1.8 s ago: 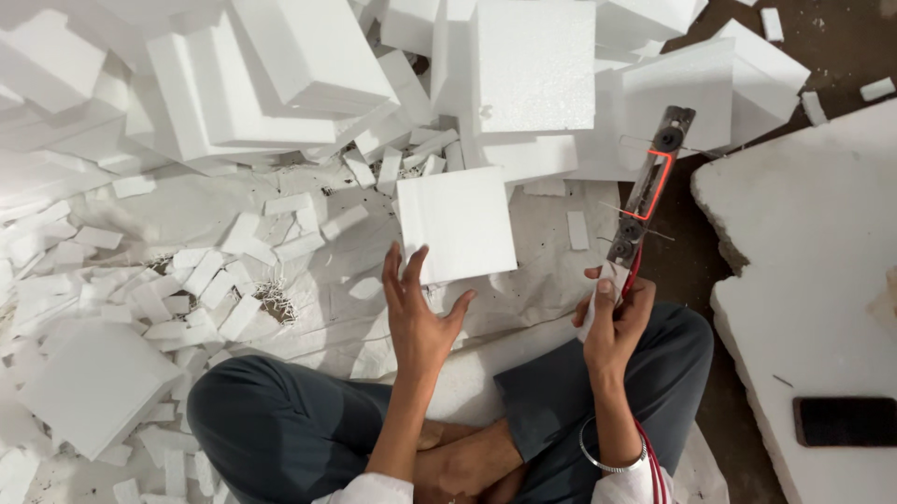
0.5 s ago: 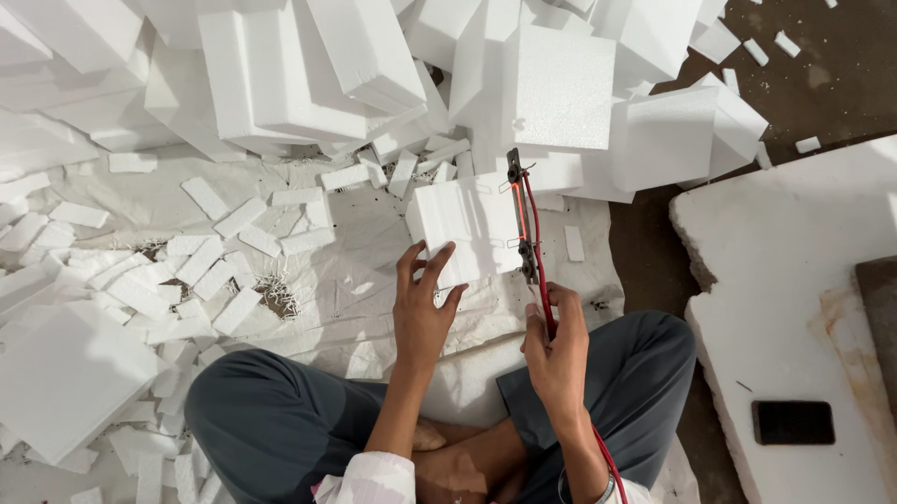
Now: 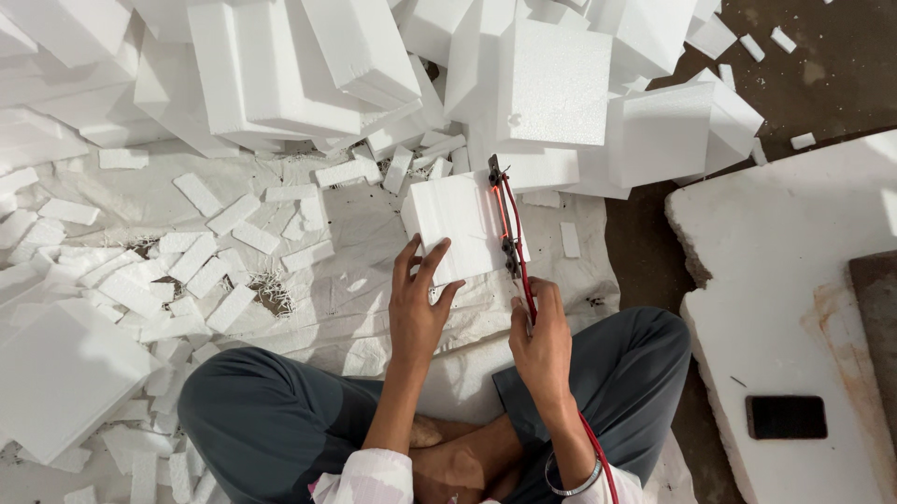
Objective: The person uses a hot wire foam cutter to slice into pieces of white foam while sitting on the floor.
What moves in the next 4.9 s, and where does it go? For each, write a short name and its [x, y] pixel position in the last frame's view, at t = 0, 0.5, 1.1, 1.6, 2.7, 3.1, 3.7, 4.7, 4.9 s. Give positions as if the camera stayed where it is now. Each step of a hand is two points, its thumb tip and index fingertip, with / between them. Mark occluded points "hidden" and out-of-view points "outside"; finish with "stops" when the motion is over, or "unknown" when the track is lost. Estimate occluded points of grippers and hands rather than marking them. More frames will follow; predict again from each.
hot wire foam cutter with red cable: [509, 234] [512, 236] [458, 246] [572, 201] [543, 230] [516, 226] [510, 231] [495, 232] [483, 239]
left hand: [463, 283]/[447, 241] [465, 283]/[449, 242] [458, 285]/[435, 235] [422, 282]/[423, 228] [439, 290]/[438, 256] [450, 289]/[447, 264] [456, 286]/[451, 261] [461, 285]/[443, 250] [461, 285]/[443, 250]
right hand: [516, 299]/[527, 286] [517, 303]/[527, 287] [471, 321]/[481, 302] [555, 290]/[565, 274] [553, 309]/[560, 294] [532, 298]/[541, 285] [528, 298]/[537, 284] [512, 304]/[521, 287] [497, 309]/[506, 290]

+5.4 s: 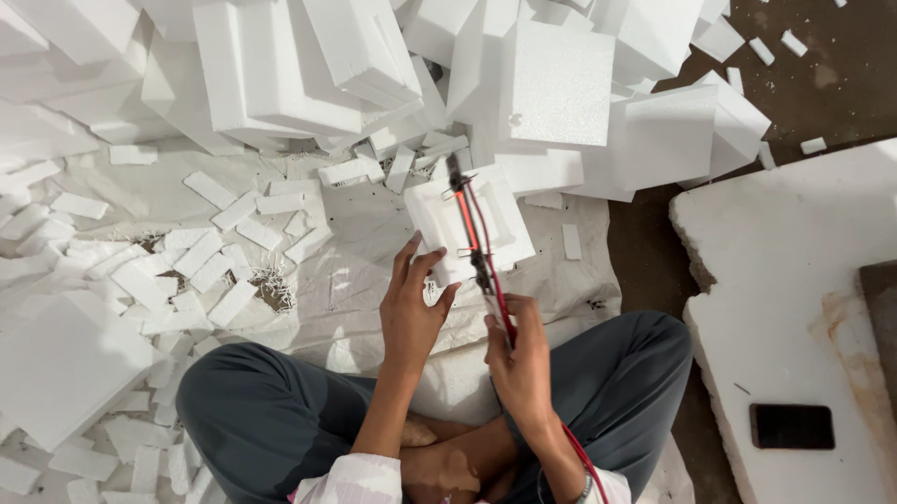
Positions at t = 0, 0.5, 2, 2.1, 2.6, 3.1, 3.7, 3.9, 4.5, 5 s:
hot wire foam cutter with red cable: [474, 235] [625, 214] [618, 212] [625, 214] [549, 227] [532, 236] [524, 240] [520, 240] [489, 249] [455, 256]
square white foam block: [64, 370] [64, 370] [469, 221] [484, 221] [467, 234] stops
left hand: [458, 286]/[441, 252] [439, 279]/[419, 236] [429, 279]/[428, 234] [448, 269]/[453, 227] [463, 295]/[442, 255] [455, 291]/[441, 256] [461, 294]/[445, 261] [462, 294]/[446, 259] [459, 293]/[436, 255] [456, 293]/[437, 256]
right hand: [491, 322]/[499, 306] [594, 284]/[598, 284] [590, 282]/[594, 284] [595, 284]/[598, 284] [554, 309]/[562, 295] [535, 319]/[544, 306] [532, 319]/[544, 305] [529, 320]/[542, 304] [497, 323]/[510, 315] [471, 331]/[481, 319]

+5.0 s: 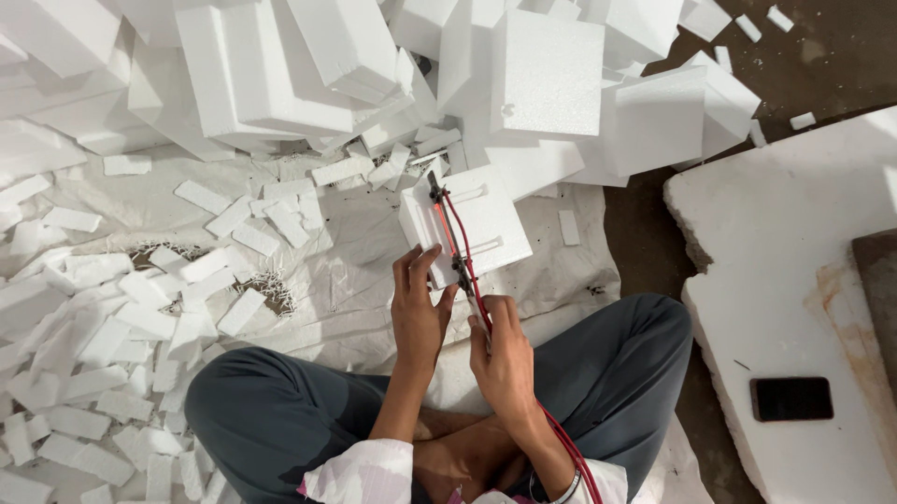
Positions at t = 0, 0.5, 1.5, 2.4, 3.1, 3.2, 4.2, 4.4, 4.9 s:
hot wire foam cutter with red cable: [453, 246] [580, 193] [580, 200] [506, 235] [449, 253] [444, 254] [627, 209] [610, 232] [587, 235]
square white foam block: [467, 225] [469, 235] [459, 232] [456, 236] [462, 232] [463, 233] [310, 373] hidden hidden
left hand: [456, 284]/[435, 247] [457, 273]/[422, 225] [456, 280]/[429, 243] [455, 303]/[432, 245] [454, 298]/[418, 243] [454, 301]/[419, 242] [250, 416]/[249, 345] outside outside
right hand: [473, 319]/[483, 306] [570, 260]/[576, 252] [575, 272]/[580, 269] [526, 299]/[536, 282] [477, 325]/[484, 308] [474, 328]/[481, 313] [598, 263]/[610, 257] [591, 265]/[609, 249] [574, 257]/[583, 241]

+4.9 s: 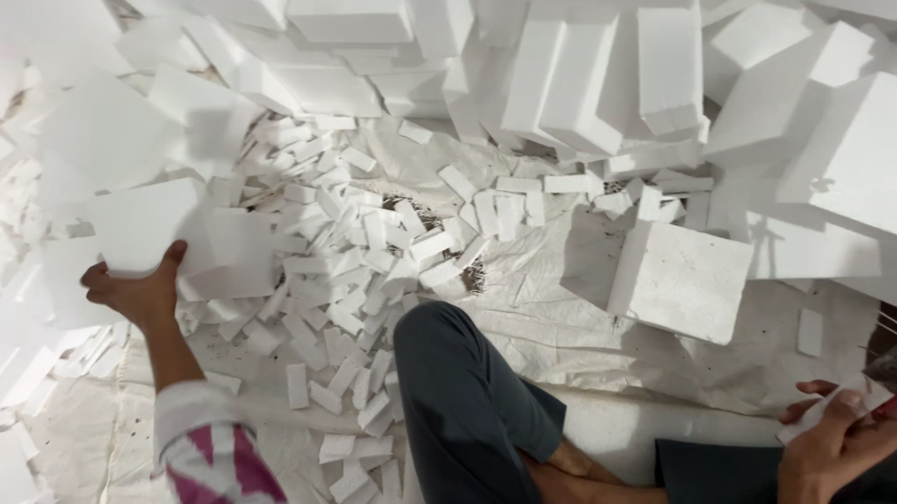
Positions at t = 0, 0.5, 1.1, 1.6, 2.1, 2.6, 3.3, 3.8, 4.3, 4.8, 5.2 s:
hot wire foam cutter with red cable: [880, 385] outside outside [858, 348] [795, 327] [771, 321] [706, 312] outside [893, 334] [788, 342] [780, 340]
square white foam block: [151, 227] [587, 244] [744, 305] [725, 301] [720, 299] [727, 304] [731, 299] [749, 318] [737, 323] [721, 320] [730, 321]
left hand: [183, 252]/[102, 271] [492, 291]/[507, 255] [682, 354]/[694, 300] [681, 356]/[694, 310] [689, 357]/[702, 306] [692, 356]/[683, 294] [684, 355]/[685, 295] [672, 353]/[693, 301] [649, 335]/[679, 313] [692, 379]/[686, 317] [694, 384]/[684, 316]
right hand: [847, 400]/[868, 388] [866, 418]/[868, 422] [860, 424]/[861, 428] [817, 432]/[823, 423] [779, 417]/[792, 405] [757, 404]/[774, 393] [700, 399]/[717, 388] [859, 415]/[881, 411] [838, 415]/[850, 405] [784, 434]/[803, 427] [777, 426]/[797, 414]

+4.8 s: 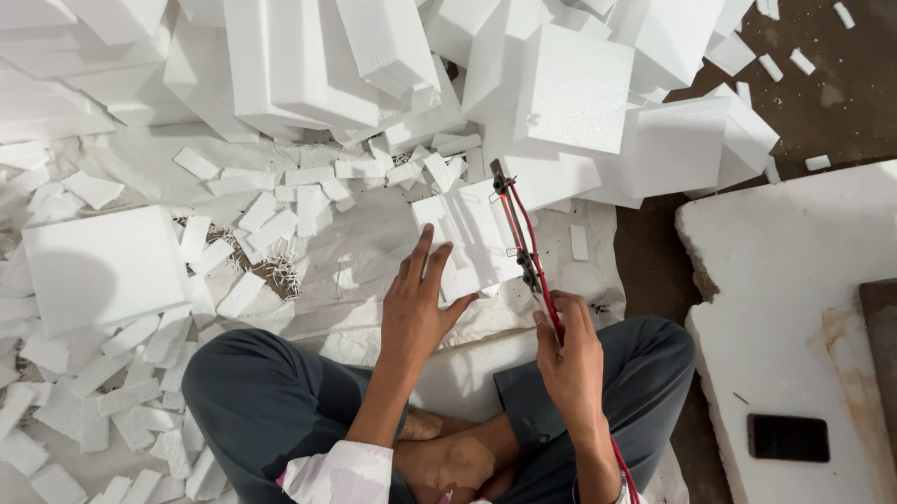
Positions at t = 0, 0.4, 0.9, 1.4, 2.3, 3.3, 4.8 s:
hot wire foam cutter with red cable: [520, 238] [522, 239] [488, 247] [472, 255] [613, 195] [557, 184] [579, 184]
square white foam block: [469, 239] [476, 238] [480, 236] [483, 236] [85, 261] hidden hidden
square white foam block: [106, 270] [106, 270] [106, 270] [106, 270] hidden [451, 221] [472, 227]
left hand: [475, 299]/[447, 247] [478, 302]/[449, 247] [477, 298]/[448, 246] [474, 298]/[448, 247] [124, 358]/[115, 311] [425, 277]/[412, 240] [462, 286]/[432, 236]
right hand: [539, 313]/[550, 301] [540, 309]/[551, 293] [507, 324]/[516, 309] [492, 329]/[502, 316] [581, 274]/[585, 268] [532, 250]/[541, 254] [561, 260]/[565, 262]

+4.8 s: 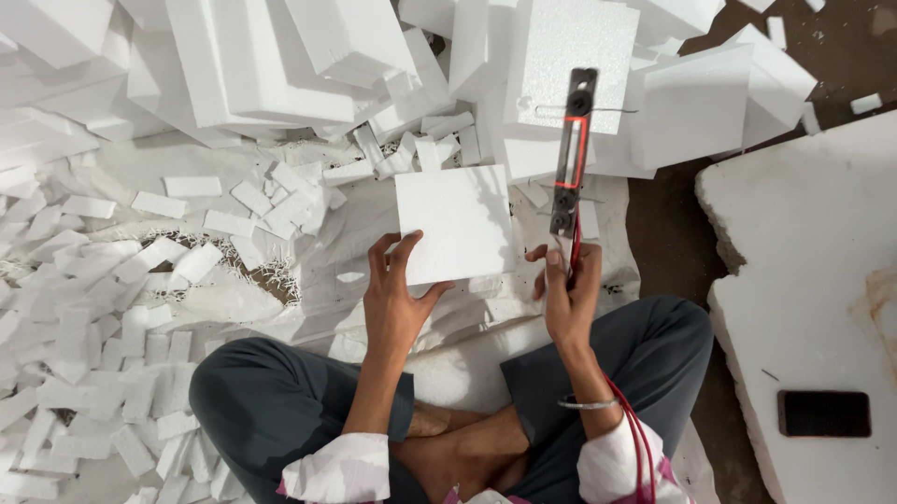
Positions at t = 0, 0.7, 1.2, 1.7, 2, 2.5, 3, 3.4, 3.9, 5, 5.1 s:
hot wire foam cutter with red cable: [570, 168] [507, 223] [503, 226] [483, 232] [454, 240] [464, 223] [569, 183] [580, 182] [586, 179] [502, 223] [500, 227]
left hand: [453, 284]/[416, 235] [464, 279]/[421, 236] [465, 278]/[421, 236] [465, 278]/[422, 235] [460, 281]/[422, 235] [454, 277]/[417, 236] [427, 265]/[424, 255] [458, 292]/[463, 272] [432, 278]/[435, 242] [457, 286]/[427, 238] [456, 288]/[430, 238]
right hand: [555, 252]/[560, 254] [520, 310]/[530, 293] [518, 312]/[528, 297] [498, 310]/[509, 295] [474, 318]/[486, 306] [485, 327]/[494, 310] [560, 264]/[567, 255] [563, 263]/[572, 252] [567, 262]/[575, 249] [521, 302]/[533, 286] [518, 298]/[532, 282]

